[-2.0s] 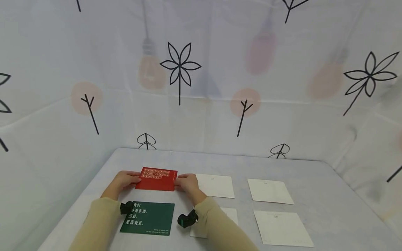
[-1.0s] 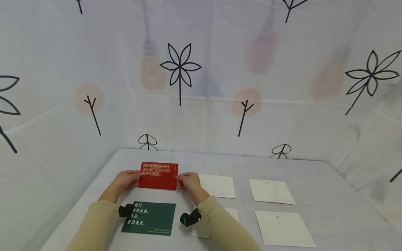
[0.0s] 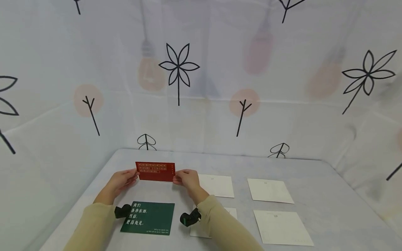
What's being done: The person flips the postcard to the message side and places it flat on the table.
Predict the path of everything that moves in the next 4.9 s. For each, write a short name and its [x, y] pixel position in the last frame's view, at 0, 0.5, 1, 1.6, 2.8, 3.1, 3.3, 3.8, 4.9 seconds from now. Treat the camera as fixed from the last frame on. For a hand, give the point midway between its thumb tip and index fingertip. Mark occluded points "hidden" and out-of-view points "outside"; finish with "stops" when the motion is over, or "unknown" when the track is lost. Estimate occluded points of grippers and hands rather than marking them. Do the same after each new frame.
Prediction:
red postcard with white back: [156, 172] [155, 171] [154, 171] [154, 172] [156, 173] [157, 174] [157, 174] [156, 179] [156, 182]
left hand: [141, 172] [141, 170] [142, 171] [143, 172] [143, 172] [143, 174] [143, 175] [142, 179] [142, 181]
right hand: [181, 173] [181, 173] [180, 172] [180, 172] [181, 173] [181, 174] [181, 175] [180, 179] [181, 183]

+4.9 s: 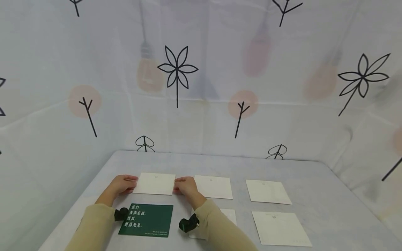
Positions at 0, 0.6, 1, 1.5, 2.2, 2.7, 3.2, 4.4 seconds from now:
left hand: [140, 183] [139, 184] [137, 187] [137, 193] [134, 203] [133, 206] [131, 209] [131, 210]
right hand: [180, 184] [179, 183] [178, 187] [176, 193] [175, 204] [177, 208] [178, 212] [176, 213]

